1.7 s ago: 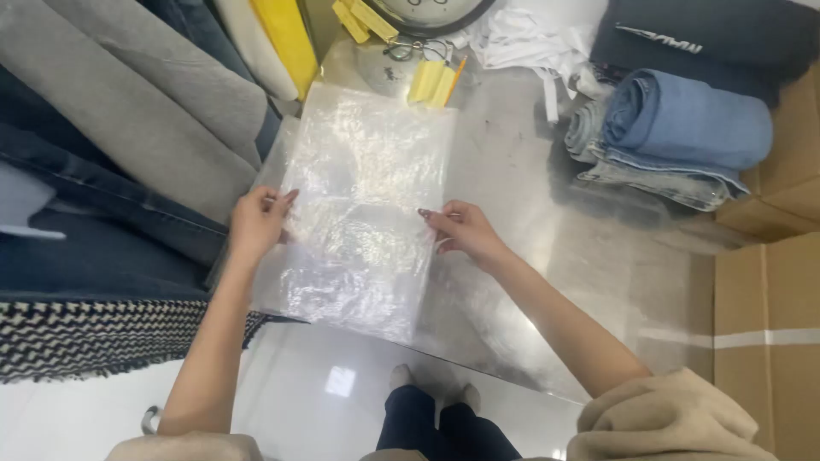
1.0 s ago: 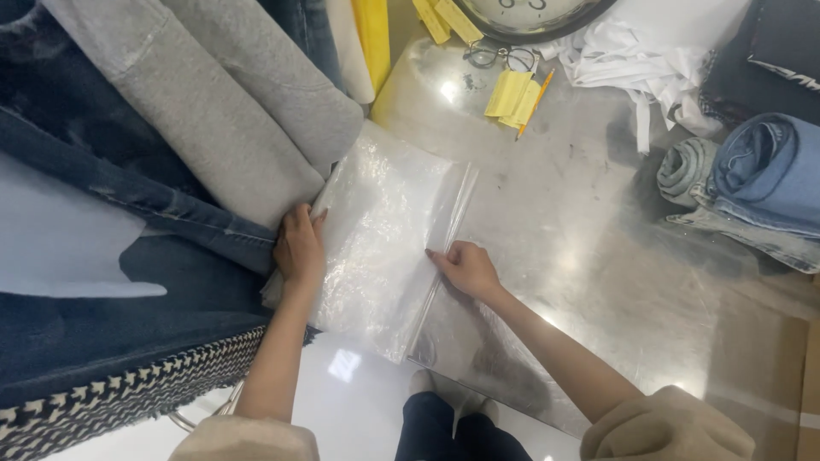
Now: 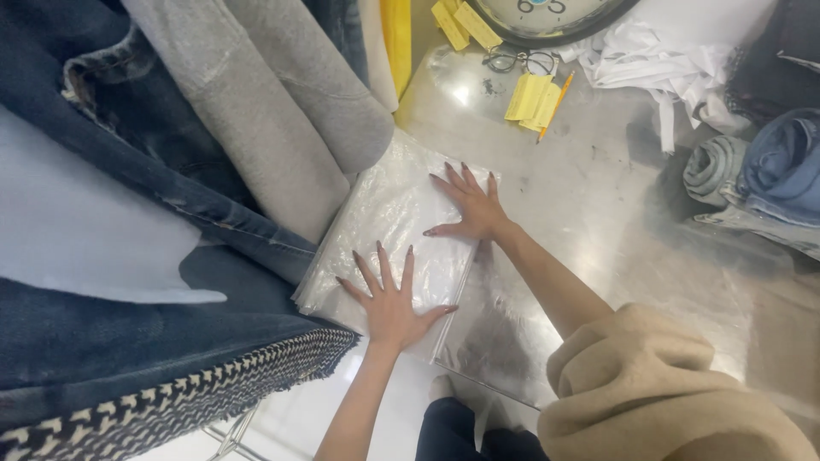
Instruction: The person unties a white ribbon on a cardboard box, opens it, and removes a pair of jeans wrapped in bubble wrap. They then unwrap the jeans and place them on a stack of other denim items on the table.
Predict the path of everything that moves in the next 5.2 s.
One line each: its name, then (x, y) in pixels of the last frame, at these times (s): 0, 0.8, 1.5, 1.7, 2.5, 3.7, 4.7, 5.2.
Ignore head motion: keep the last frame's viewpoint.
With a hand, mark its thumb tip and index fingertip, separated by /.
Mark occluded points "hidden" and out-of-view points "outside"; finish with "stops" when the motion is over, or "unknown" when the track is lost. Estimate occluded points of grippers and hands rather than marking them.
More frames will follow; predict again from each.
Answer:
clear plastic bag: (400, 243) (385, 230) stops
brown cardboard box: outside outside outside outside outside (779, 275) (651, 312) (668, 316)
white ribbon: outside outside outside outside outside outside (670, 304) (674, 308)
yellow paper tag: hidden outside outside outside outside outside (686, 305) (663, 297)
left hand: (454, 311)/(409, 249) (480, 265)/(479, 243) outside outside outside (718, 381)/(677, 344) (538, 302)/(510, 314) (583, 257)/(572, 218)
right hand: (426, 234)/(430, 178) (783, 348)/(798, 313) outside outside outside outside (819, 404)/(802, 412) (690, 287)/(697, 261)

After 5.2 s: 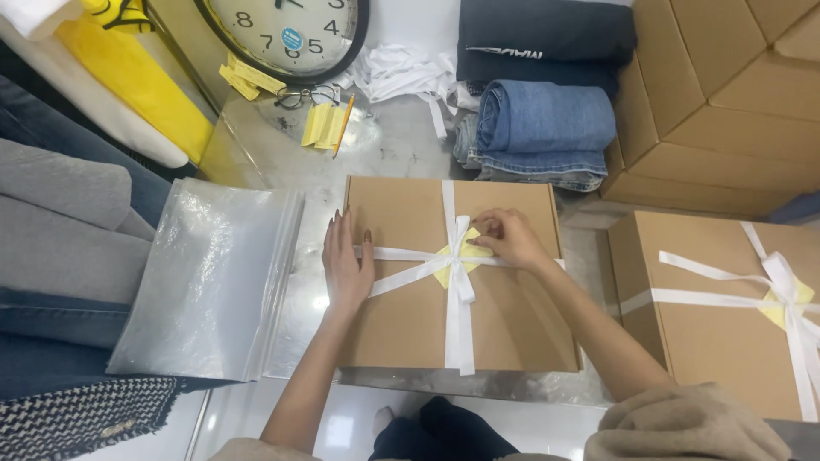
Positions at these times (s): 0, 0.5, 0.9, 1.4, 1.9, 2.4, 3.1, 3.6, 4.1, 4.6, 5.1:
brown cardboard box: (455, 271) (455, 271) (455, 271) (455, 271) (455, 271) (455, 271) (455, 271) (455, 271) (446, 275) (424, 275) (420, 278)
yellow paper tag: (461, 256) (474, 240) (453, 185) (311, 144) (331, 131) (322, 119) (320, 127) stops
left hand: (365, 241)/(347, 211) (383, 219)/(375, 202) (426, 204)/(425, 202) (301, 171)/(296, 164) (317, 143)/(316, 147) (302, 133)/(303, 146) (350, 257)/(339, 235) (336, 265)/(336, 268) (326, 271)/(328, 269) (306, 263)/(310, 259) (319, 261)/(307, 250)
right hand: (475, 241)/(476, 218) (489, 220)/(491, 210) (462, 153)/(465, 139) (369, 158)/(369, 151) (386, 177)/(383, 176) (386, 156)/(381, 151) (452, 321)/(482, 298) (497, 294)/(494, 288) (576, 260)/(563, 266) (544, 224)/(543, 214) (419, 220)/(425, 229)

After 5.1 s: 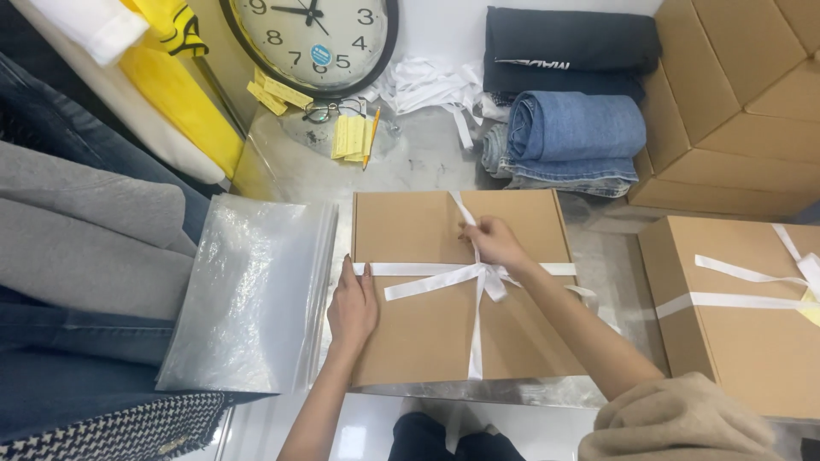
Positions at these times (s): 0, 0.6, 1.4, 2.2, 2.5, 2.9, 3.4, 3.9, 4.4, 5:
brown cardboard box: (464, 284) (463, 281) (464, 284) (461, 280) (460, 283) (466, 280) (467, 277) (458, 276) (461, 276) (436, 293)
white ribbon: (482, 270) (490, 269) (514, 269) (504, 268) (499, 265) (546, 253) (570, 252) (542, 267) (499, 254) (516, 147)
left hand: (365, 270)/(349, 259) (362, 272)/(342, 262) (361, 271)/(343, 265) (330, 309)/(345, 293) (333, 315)/(340, 297) (366, 286)/(347, 277) (374, 269)/(356, 263) (366, 293)/(349, 273) (388, 290)/(369, 280) (344, 327)/(331, 313)
right hand: (457, 227)/(461, 235) (718, 145)/(699, 154) (539, 217)/(524, 220) (601, 299)/(593, 331) (574, 307)/(578, 325) (620, 290)/(601, 293) (683, 261)/(652, 272) (572, 243)/(582, 246) (428, 263)/(413, 242) (539, 152)/(520, 146)

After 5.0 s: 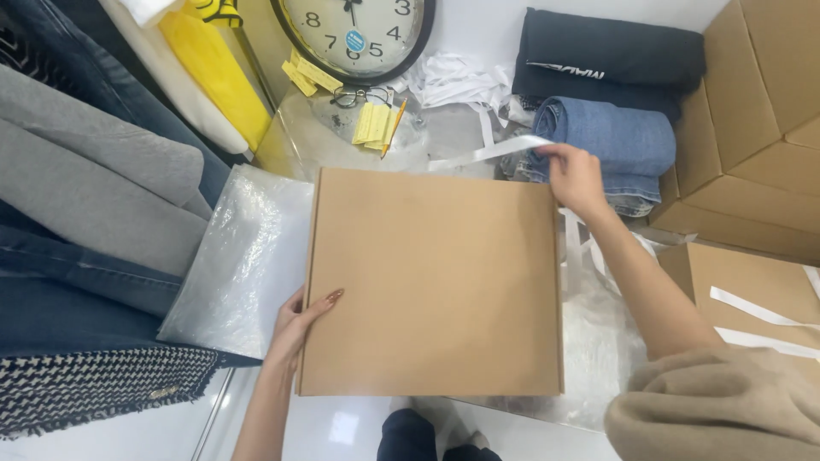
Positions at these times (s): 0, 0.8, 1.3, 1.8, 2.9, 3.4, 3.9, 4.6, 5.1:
brown cardboard box: (433, 282) (356, 281) (353, 272) (414, 266) (496, 276) stops
white ribbon: (532, 147) (564, 256) (573, 258) (655, 187) (581, 142) (568, 151) (574, 142) (581, 139) (606, 138)
left hand: (336, 298)/(327, 285) (270, 308)/(258, 301) (267, 302)/(254, 296) (328, 280)/(329, 267) (539, 209)/(533, 206) (485, 254)/(470, 254) (461, 227)/(464, 237) (464, 249)/(462, 250) (601, 247)/(554, 131)
right hand: (553, 155)/(535, 146) (507, 248)/(529, 209) (546, 260)/(552, 255) (714, 140)/(712, 138) (611, 130)/(605, 149) (625, 136)/(630, 161) (645, 119)/(666, 143) (659, 96)/(671, 132) (664, 99)/(664, 135)

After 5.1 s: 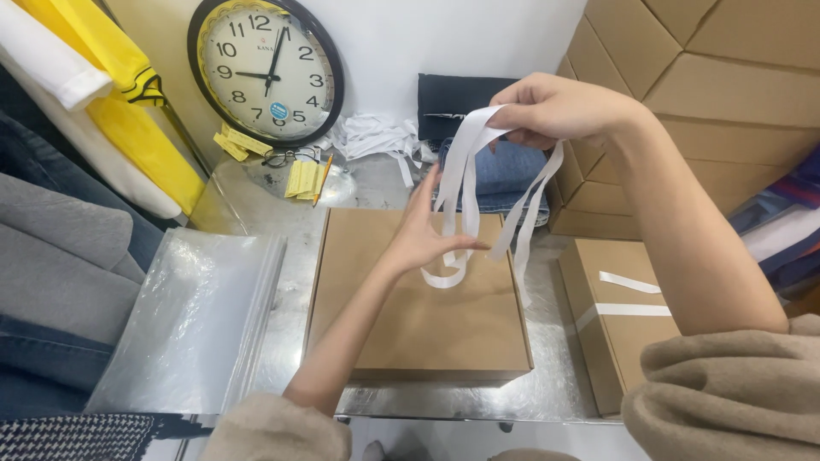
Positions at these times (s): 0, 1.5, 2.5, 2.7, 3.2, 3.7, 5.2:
white ribbon: (468, 160) (329, 224) (420, 268) (439, 277) (461, 260) (423, 239) (388, 142)
left hand: (483, 246)/(433, 160) (234, 140)/(233, 134) (388, 154)/(439, 175) (435, 176)/(480, 215) (470, 231)/(482, 225) (374, 188)/(447, 189) (356, 140)/(361, 140)
right hand: (488, 124)/(495, 150) (473, 292)/(461, 281) (433, 221)/(427, 194) (456, 235)/(454, 199) (512, 191)/(495, 181) (407, 215)/(407, 227) (422, 126)/(419, 144)

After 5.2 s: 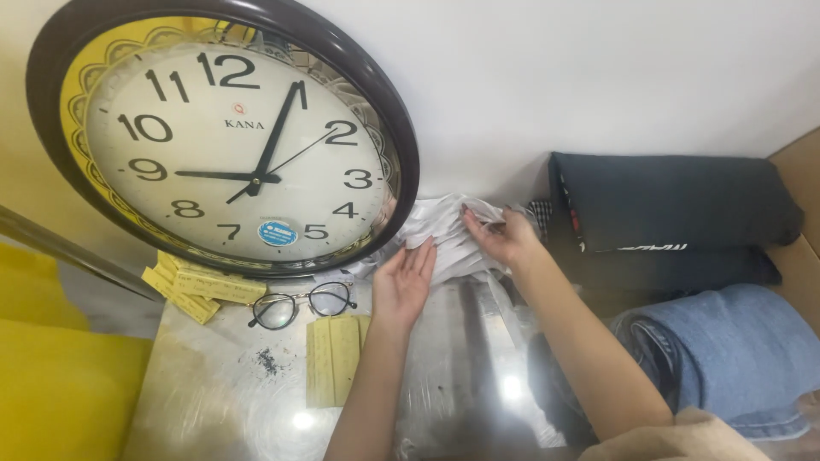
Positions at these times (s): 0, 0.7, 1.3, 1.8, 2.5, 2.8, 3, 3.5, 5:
white ribbon: (448, 230) (455, 259) stops
left hand: (406, 246)/(412, 241) (406, 289)/(407, 273) outside outside outside outside outside outside outside
right hand: (504, 206)/(489, 222) (552, 244)/(532, 250) outside outside outside outside outside outside outside

